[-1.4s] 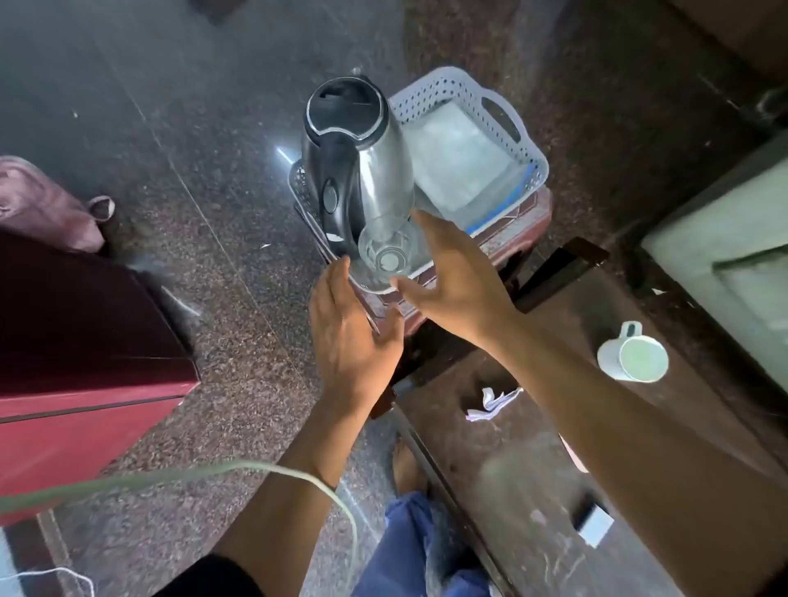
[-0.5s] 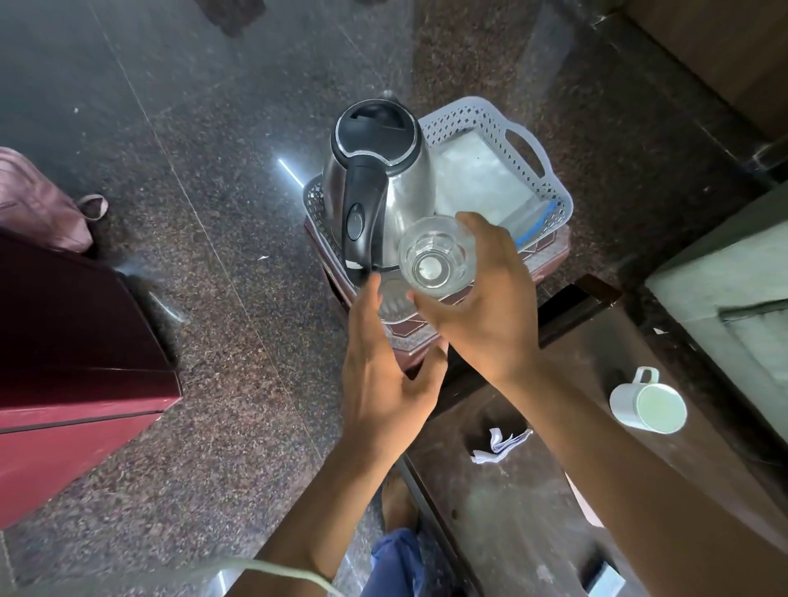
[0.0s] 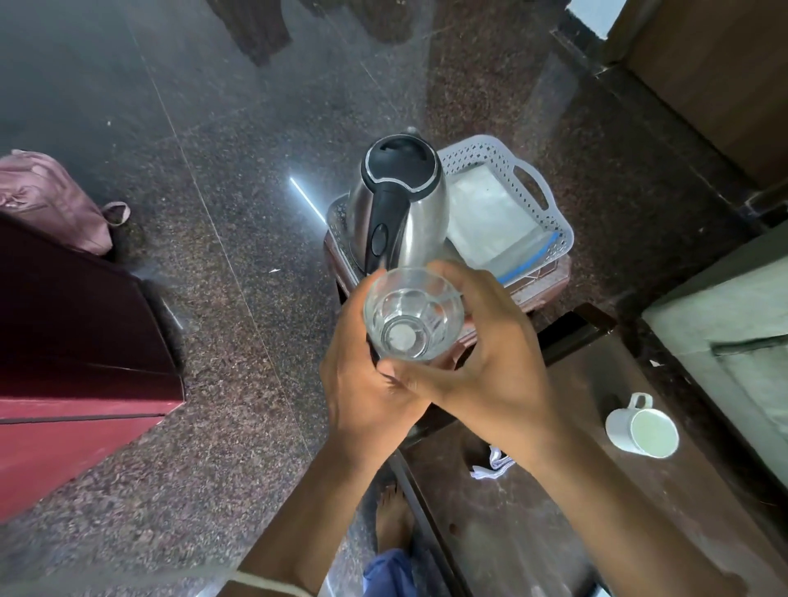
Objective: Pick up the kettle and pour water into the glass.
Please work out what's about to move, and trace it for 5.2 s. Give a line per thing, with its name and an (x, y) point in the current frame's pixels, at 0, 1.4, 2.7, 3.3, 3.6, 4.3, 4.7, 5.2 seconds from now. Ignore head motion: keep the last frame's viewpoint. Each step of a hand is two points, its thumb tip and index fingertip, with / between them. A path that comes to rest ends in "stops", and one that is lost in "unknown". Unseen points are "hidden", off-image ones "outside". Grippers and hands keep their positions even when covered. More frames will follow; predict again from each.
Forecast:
clear drinking glass: (412, 316) (296, 265) outside outside outside outside outside outside
steel kettle with black lid: (399, 206) (403, 197) outside outside outside outside outside outside
left hand: (451, 341)/(378, 282) (336, 279)/(276, 241) outside outside outside outside outside outside
right hand: (392, 366)/(423, 275) (398, 190)/(385, 251) unknown

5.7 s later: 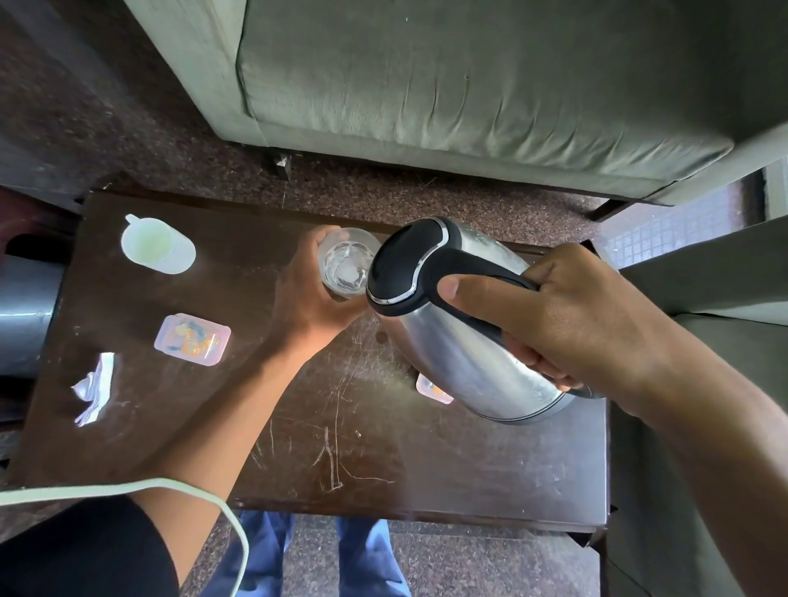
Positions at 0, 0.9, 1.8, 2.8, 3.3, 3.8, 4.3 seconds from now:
steel kettle with black lid: (462, 319) (455, 313) (465, 310) (460, 323) (458, 323) (457, 324) (455, 282)
right hand: (445, 291)/(529, 354) (433, 281)/(516, 349) (438, 277)/(520, 346) (434, 289)/(508, 358) (437, 289)/(503, 356) (449, 295)/(524, 356) (499, 286)/(549, 368)

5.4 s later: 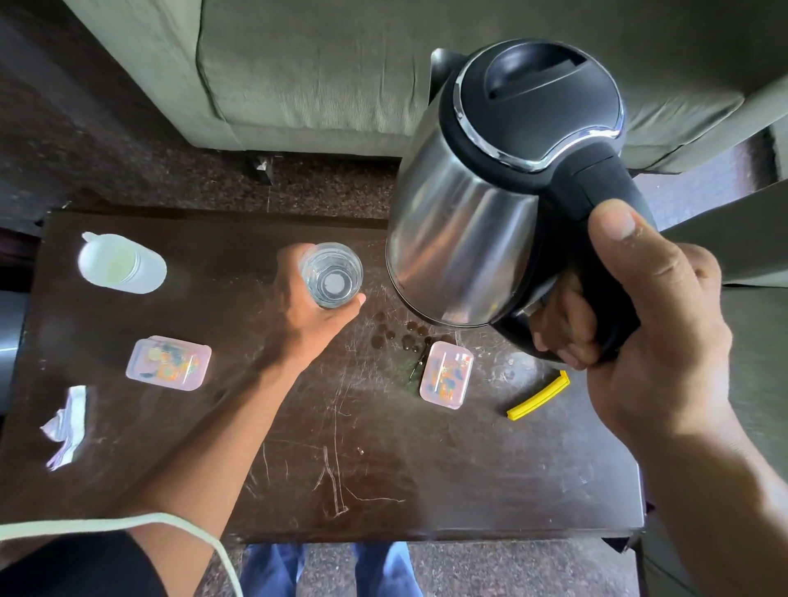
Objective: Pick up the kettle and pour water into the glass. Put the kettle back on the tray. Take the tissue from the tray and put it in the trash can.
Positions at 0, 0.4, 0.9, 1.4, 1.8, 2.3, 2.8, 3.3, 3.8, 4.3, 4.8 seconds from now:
steel kettle with black lid: (502, 187) (487, 183) (237, 89) outside outside outside outside outside outside outside outside
left hand: (362, 299)/(316, 254) (366, 302)/(317, 247) (220, 254)/(143, 171) outside outside outside outside outside outside outside outside
right hand: (587, 208)/(586, 341) (568, 198)/(573, 336) (196, 41)/(386, 291) unknown

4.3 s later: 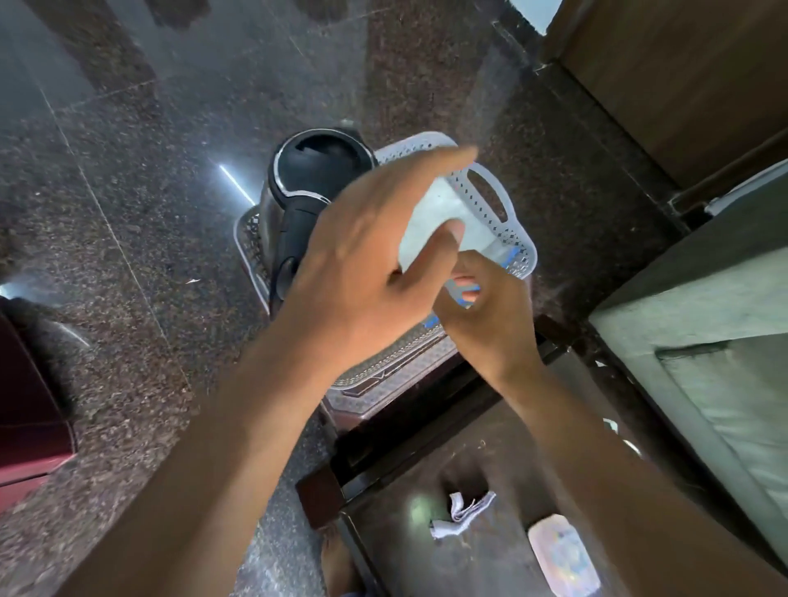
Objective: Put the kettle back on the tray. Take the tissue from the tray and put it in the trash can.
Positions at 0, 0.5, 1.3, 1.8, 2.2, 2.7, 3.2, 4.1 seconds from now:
clear bag with blue zip: (441, 219) (435, 238) (443, 231) (457, 215) (556, 256) outside outside outside
stack of white tissues: (437, 215) (437, 215) (436, 219) (452, 208) (550, 240) outside outside outside
left hand: (445, 222)/(454, 163) (443, 315)/(433, 285) (470, 299)/(442, 257) (478, 286)/(441, 224) (549, 259)/(515, 216) outside outside outside
right hand: (433, 284)/(436, 269) (502, 273)/(480, 246) (504, 225)/(497, 223) (534, 230)/(514, 227) (630, 191)/(604, 183) outside outside outside

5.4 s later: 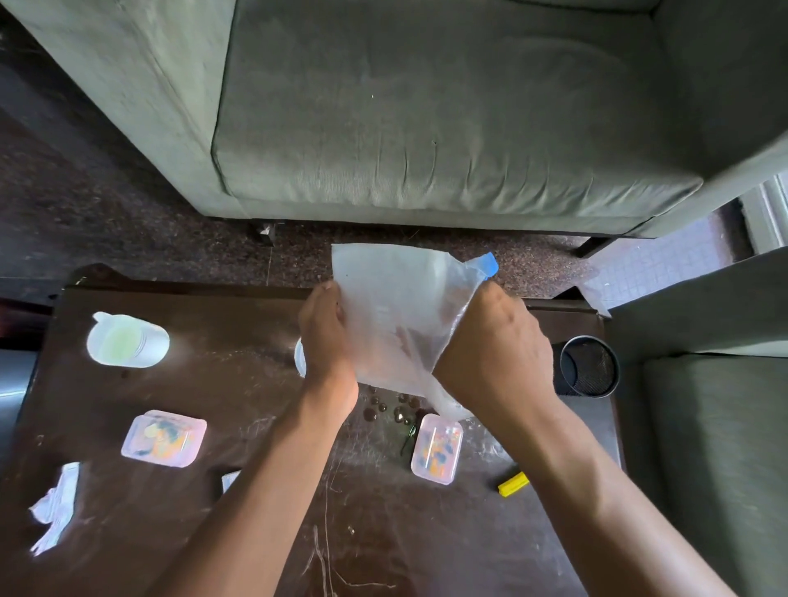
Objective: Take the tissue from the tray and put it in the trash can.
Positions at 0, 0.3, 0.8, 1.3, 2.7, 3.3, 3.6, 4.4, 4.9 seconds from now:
clear bag with blue zip: (404, 320) (426, 320) (434, 310) (509, 321) (508, 333) (506, 324) (361, 339) outside outside
stack of white tissues: (394, 318) (417, 316) (549, 304) (707, 344) (587, 358) (605, 362) (614, 365) stops
left hand: (341, 291)/(335, 313) (356, 315)/(365, 304) (361, 304)/(371, 297) (431, 329)/(432, 299) (424, 335)/(432, 306) (408, 323)/(412, 290) (285, 293)/(292, 280) outside outside
right hand: (419, 331)/(470, 325) (452, 327)/(500, 329) (573, 309)/(593, 319) (739, 351)/(763, 320) (613, 360)/(594, 333) (611, 256)/(529, 278) (425, 311)/(421, 313) outside outside

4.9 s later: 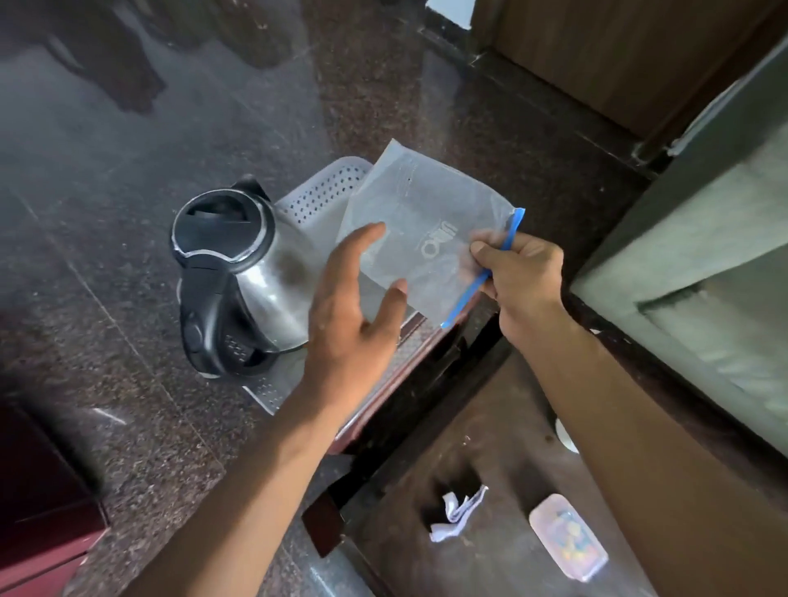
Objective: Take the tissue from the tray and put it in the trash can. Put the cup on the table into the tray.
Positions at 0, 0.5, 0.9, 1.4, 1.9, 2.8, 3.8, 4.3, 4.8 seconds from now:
clear bag with blue zip: (425, 234) (382, 224) (364, 232) (373, 236) (378, 250) stops
white cup: outside outside outside outside outside outside outside (736, 485) (535, 373)
left hand: (396, 283)/(377, 233) (384, 272)/(380, 242) (377, 287)/(379, 261) (383, 290)/(383, 260) (546, 391)/(580, 355) outside outside outside/(770, 463) (576, 411)/(542, 347)
right hand: (474, 255)/(471, 244) (415, 251)/(429, 221) (418, 275)/(399, 249) (398, 275)/(398, 266) (614, 459)/(608, 423) outside outside outside (570, 458)/(611, 414)

